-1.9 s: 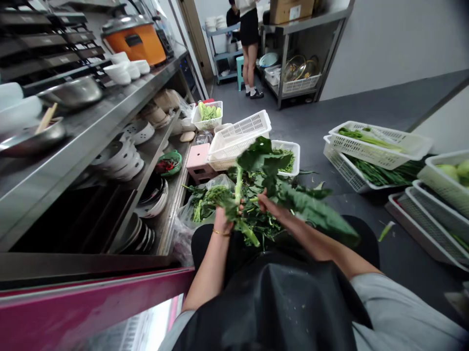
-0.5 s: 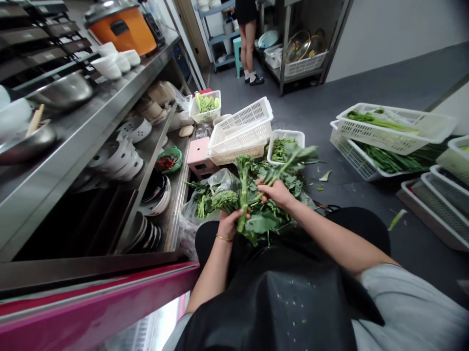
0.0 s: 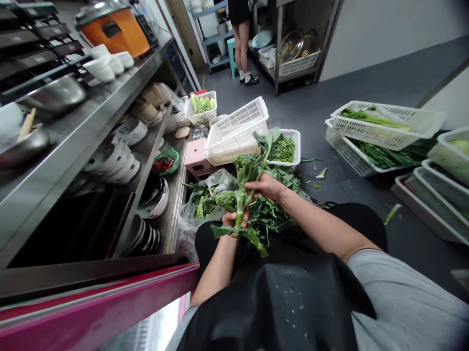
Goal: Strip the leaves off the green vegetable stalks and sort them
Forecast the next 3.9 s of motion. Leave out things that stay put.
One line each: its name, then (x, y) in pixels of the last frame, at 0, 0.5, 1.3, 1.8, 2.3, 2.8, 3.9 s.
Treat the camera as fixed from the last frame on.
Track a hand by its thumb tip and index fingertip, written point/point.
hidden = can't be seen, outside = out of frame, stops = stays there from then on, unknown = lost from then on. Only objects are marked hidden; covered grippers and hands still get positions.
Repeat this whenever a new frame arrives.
thick green stalk with florets: (241, 199) (233, 186) (244, 190) (253, 201) (246, 192) (251, 195) (238, 188)
left hand: (234, 210)/(245, 208) (238, 205)/(234, 200) (246, 207)/(247, 203) (253, 209)/(250, 199) (249, 209)/(244, 203) (253, 213)/(251, 206) (238, 192)/(238, 196)
right hand: (247, 186)/(245, 186) (255, 203)/(266, 205) (261, 194)/(263, 198) (256, 186)/(263, 190) (249, 196)/(250, 197) (255, 185)/(256, 187) (270, 148)/(274, 148)

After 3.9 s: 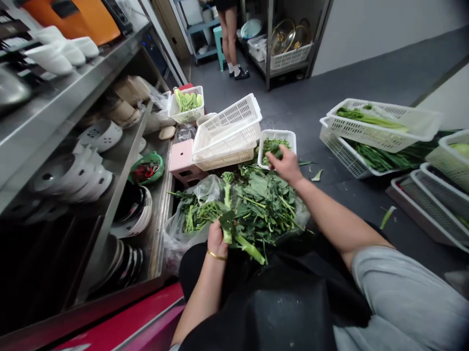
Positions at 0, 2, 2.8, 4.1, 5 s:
thick green stalk with florets: (228, 207) (221, 208) (238, 216) (240, 230) (228, 232)
left hand: (228, 213)/(228, 216) (235, 219)/(232, 222) (249, 240)/(242, 234) (250, 239)/(243, 232) (230, 229)/(235, 233)
right hand: (264, 159)/(268, 157) (238, 235)/(243, 236) (238, 220)/(246, 222) (249, 250)/(252, 245) (259, 238)/(266, 237)

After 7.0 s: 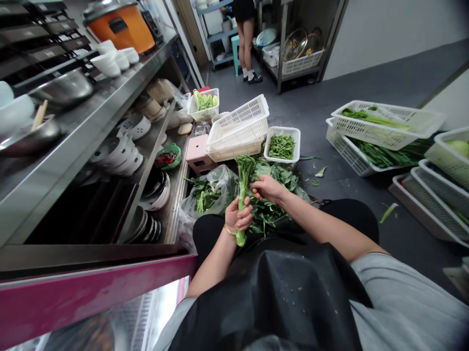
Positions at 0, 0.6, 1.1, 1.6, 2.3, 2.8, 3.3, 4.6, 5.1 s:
thick green stalk with florets: (243, 199) (242, 204) (242, 205) (239, 203) (234, 190) (241, 177) (240, 181) (264, 179) outside
left hand: (239, 195)/(246, 204) (238, 190)/(241, 197) (241, 192)/(247, 199) (236, 192)/(243, 199) (233, 180)/(241, 184) (241, 173)/(248, 177) (238, 171)/(244, 176) (269, 174)/(265, 173) unknown
right hand: (247, 187)/(252, 186) (246, 202)/(245, 199) (249, 203)/(251, 200) (246, 211)/(248, 205) (256, 163)/(257, 160) (241, 161)/(244, 166) (256, 145)/(261, 152) (267, 198)/(271, 200) outside

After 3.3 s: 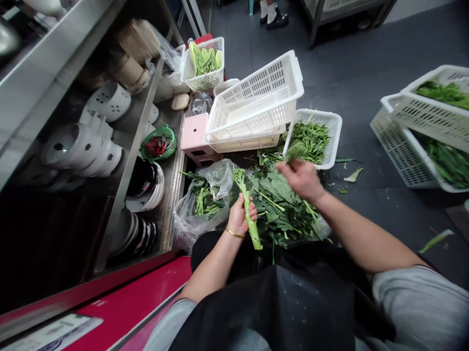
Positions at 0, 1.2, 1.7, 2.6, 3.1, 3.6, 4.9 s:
thick green stalk with florets: (248, 210) (291, 244) hidden hidden hidden hidden hidden
pale green vegetable stalk: hidden hidden hidden hidden (202, 194) (183, 180) (276, 207)
left hand: (245, 193)/(254, 201) (306, 249)/(295, 233) unknown
right hand: (279, 163)/(284, 171) (293, 277)/(297, 268) unknown

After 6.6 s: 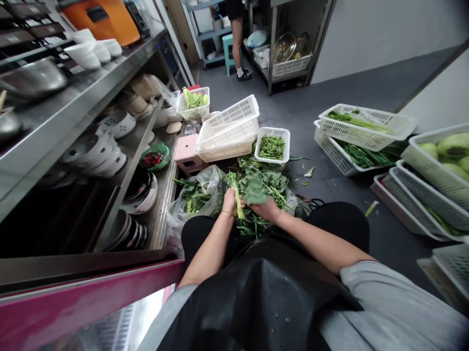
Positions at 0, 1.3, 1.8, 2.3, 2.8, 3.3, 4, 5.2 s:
pale green vegetable stalk: (237, 197) (246, 202) (240, 203) (242, 202) (242, 192) (239, 204) (243, 205) hidden
left hand: (239, 185)/(242, 190) (247, 190)/(253, 196) (239, 190)/(246, 197) (241, 187)/(245, 192) (254, 195)/(249, 192) (246, 194)/(243, 197) (242, 192)/(243, 198) (266, 174)/(268, 174)
right hand: (250, 203)/(251, 201) (247, 184)/(249, 189) (250, 189)/(254, 195) (244, 198)/(248, 200) (249, 200)/(256, 202) (242, 198)/(239, 196) (242, 185)/(246, 189) unknown

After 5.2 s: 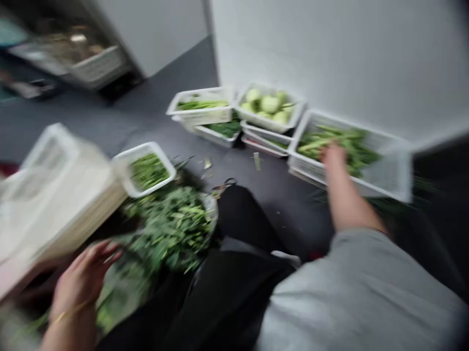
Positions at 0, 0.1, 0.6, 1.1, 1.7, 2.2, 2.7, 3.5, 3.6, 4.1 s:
leafy green vegetable stalk: hidden hidden (68, 330) (90, 316) (105, 317) (105, 313) (82, 323) outside (46, 303) (34, 329)

